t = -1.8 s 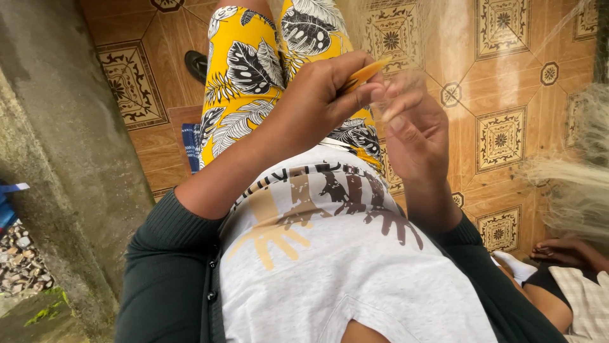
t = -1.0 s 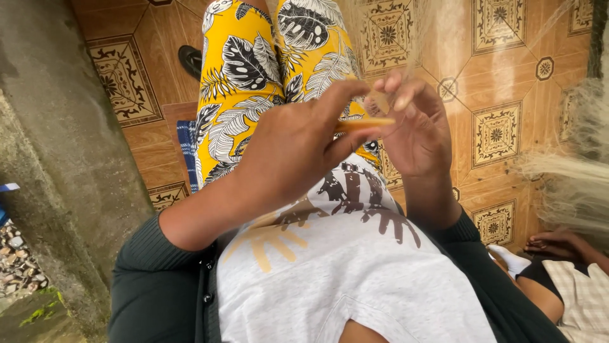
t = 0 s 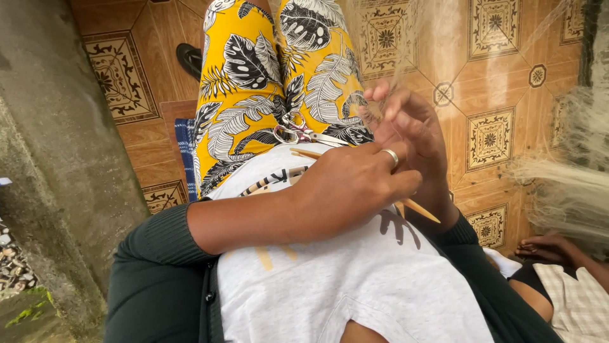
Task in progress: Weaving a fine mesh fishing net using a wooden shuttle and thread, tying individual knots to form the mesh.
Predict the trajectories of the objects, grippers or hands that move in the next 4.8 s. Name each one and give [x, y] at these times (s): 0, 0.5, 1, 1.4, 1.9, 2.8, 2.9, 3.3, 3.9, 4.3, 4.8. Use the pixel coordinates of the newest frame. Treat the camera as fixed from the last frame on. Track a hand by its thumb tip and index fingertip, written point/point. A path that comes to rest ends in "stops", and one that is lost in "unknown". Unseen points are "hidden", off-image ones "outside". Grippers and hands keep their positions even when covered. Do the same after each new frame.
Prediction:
wooden netting shuttle: [366, 186] [343, 181] [341, 178] [334, 142] [310, 92] [320, 87] [323, 89] [319, 76] [316, 115] [346, 83] [342, 68]
fine mesh fishing net: [400, 59] [402, 63] [401, 62] [403, 61] [400, 65] [399, 72] [399, 72] [403, 72] [406, 68] [412, 59] [427, 52]
left hand: [394, 182]/[396, 185] [373, 177]/[374, 183] [372, 176]/[363, 183] [357, 146]/[360, 151] [342, 98]/[346, 118] [356, 91]/[361, 113] [359, 93]/[365, 113] [355, 79]/[364, 104] [376, 139]/[359, 76] [378, 104]/[361, 69] [382, 81]/[378, 76]
right hand: [393, 116]/[393, 121] [410, 117]/[406, 118] [403, 114]/[396, 116] [402, 119]/[399, 120] [398, 121]/[395, 123] [397, 122]/[399, 124] [401, 124]/[402, 124] [408, 122]/[404, 126] [419, 120]/[415, 126] [416, 113]/[412, 111] [432, 94]/[433, 88]

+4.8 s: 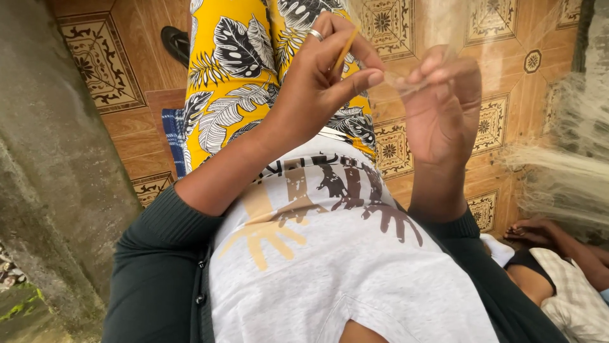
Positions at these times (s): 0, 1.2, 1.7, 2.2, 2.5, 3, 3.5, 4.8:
wooden netting shuttle: [341, 57] [333, 67] [330, 64] [344, 55] [340, 47] [342, 40] [335, 39] [331, 43]
fine mesh fishing net: [433, 40] [418, 57] [418, 57] [421, 52] [418, 47] [427, 41] stops
left hand: [384, 72]/[379, 67] [380, 69]/[371, 74] [382, 65]/[372, 68] [398, 59]/[400, 54] [383, 39]/[380, 52] [381, 33]/[378, 45] [373, 31]/[374, 38] [363, 32]/[368, 41]
right hand: [436, 86]/[438, 80] [491, 33]/[495, 38] [457, 42]/[465, 39] [471, 28]/[480, 21] [473, 19]/outside [483, 33]/[508, 36] [471, 39]/[444, 59] [476, 53]/[484, 53]

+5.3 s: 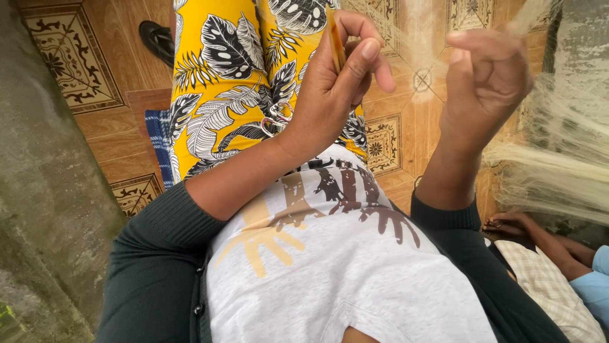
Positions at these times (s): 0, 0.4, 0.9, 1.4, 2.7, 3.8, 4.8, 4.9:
wooden netting shuttle: [338, 52] [337, 53] [325, 42] [340, 33] [347, 32] [345, 45] [188, 89] [185, 87]
fine mesh fishing net: [426, 43] [420, 41] [423, 44] [421, 43] [420, 58] [418, 60] [426, 52] [427, 48]
left hand: [372, 42]/[371, 51] [372, 43]/[371, 50] [354, 26]/[356, 35] [374, 21]/[368, 26] [384, 14]/[383, 34] [380, 35]/[385, 21] [201, 65]/[199, 52] [200, 66]/[196, 45]
right hand: [459, 48]/[458, 46] [463, 51]/[433, 36] [470, 54]/[466, 24] [475, 54]/[445, 30] [454, 48]/[418, 27] [433, 50]/[439, 46] [456, 62]/[462, 59] [457, 60]/[465, 59]

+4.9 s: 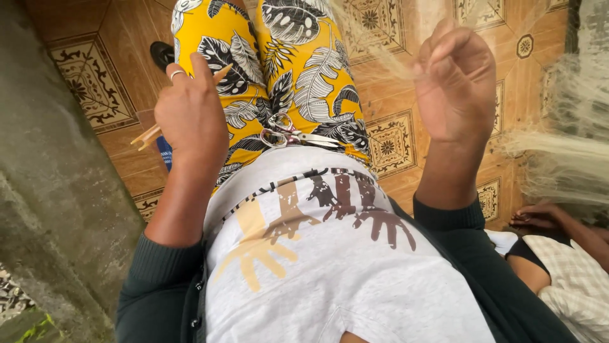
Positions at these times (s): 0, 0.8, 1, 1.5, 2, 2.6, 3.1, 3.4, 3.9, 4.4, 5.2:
wooden netting shuttle: [184, 107] [354, 90] [356, 91] [391, 103] [439, 163] [446, 188] [384, 112] [378, 105] [365, 96] [351, 120] [317, 108]
fine mesh fishing net: [404, 52] [394, 55] [394, 55] [432, 29] [372, 59] [380, 51] [382, 51] [374, 53] [380, 59] [378, 60] [371, 63]
left hand: [196, 85]/[191, 66] [352, 93]/[351, 87] [353, 91]/[353, 88] [372, 108]/[427, 70] [466, 168]/[461, 184] [451, 182]/[478, 185] [391, 116]/[391, 109] [380, 106]/[381, 102] [365, 97]/[367, 89] [355, 122]/[349, 119] [342, 109]/[342, 73]
right hand: [435, 62]/[443, 60] [392, 89]/[395, 85] [389, 96]/[389, 91] [376, 111]/[376, 100] [381, 110]/[393, 102] [403, 57]/[404, 57] [413, 50]/[406, 41] [386, 57]/[392, 43] [403, 51]/[408, 49] [401, 51]/[409, 47] [391, 62]/[396, 60]

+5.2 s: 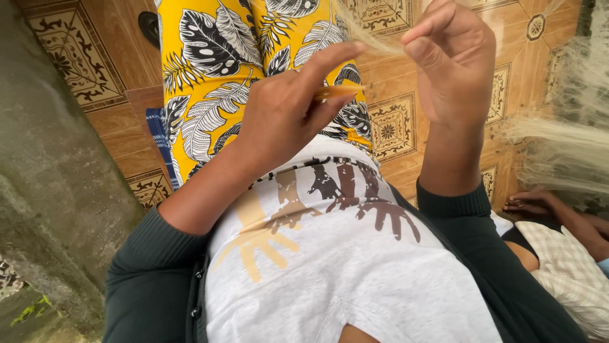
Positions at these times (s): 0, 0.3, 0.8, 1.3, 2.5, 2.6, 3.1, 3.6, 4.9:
wooden netting shuttle: [324, 91] [329, 99] [326, 95] [294, 73] [356, 31] [360, 25] [365, 14] hidden [314, 121]
fine mesh fishing net: [385, 41] [380, 35] [384, 35] [387, 25] [393, 48] [394, 50] [398, 48] [393, 46] [372, 33]
left hand: [351, 93]/[353, 52] [334, 96]/[392, 42] [333, 92]/[392, 51] [336, 51]/[404, 30] [385, 35]/[366, 22] [397, 26]/[354, 39] [393, 15]/[363, 29] unknown
right hand: [408, 41]/[413, 39] [407, 47]/[411, 45] [399, 46]/[406, 43] [424, 46]/[413, 26] [414, 31]/[402, 36] [413, 32]/[404, 38] [416, 30]/[410, 45] [408, 36]/[404, 34] [391, 39]/[384, 43]

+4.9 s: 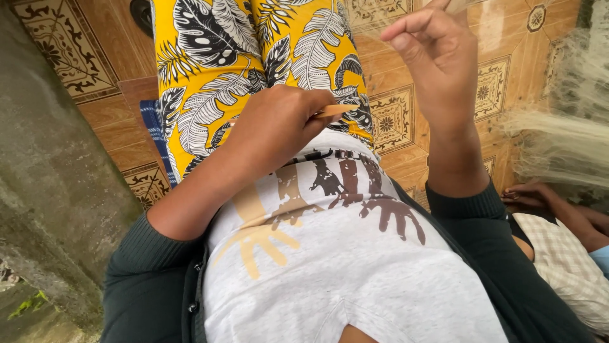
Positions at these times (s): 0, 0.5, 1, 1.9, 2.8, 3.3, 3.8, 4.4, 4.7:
wooden netting shuttle: [314, 115] [308, 66] [329, 30] outside outside outside outside outside [318, 15]
fine mesh fishing net: [376, 24] [379, 45] [385, 59] [411, 28] [414, 40] [411, 39] [412, 32] [413, 29] [396, 25]
left hand: [327, 115]/[327, 120] [347, 72]/[330, 91] [377, 33]/[402, 47] outside/[405, 6] outside outside outside outside [360, 2]/outside
right hand: [395, 30]/[388, 34] [438, 24]/[433, 26] [421, 28]/[414, 34] [423, 10]/[418, 6] [433, 25]/[422, 27] [445, 21]/[422, 18] [417, 22]/[419, 20] [450, 1]/[441, 6] [447, 16]/[443, 22]

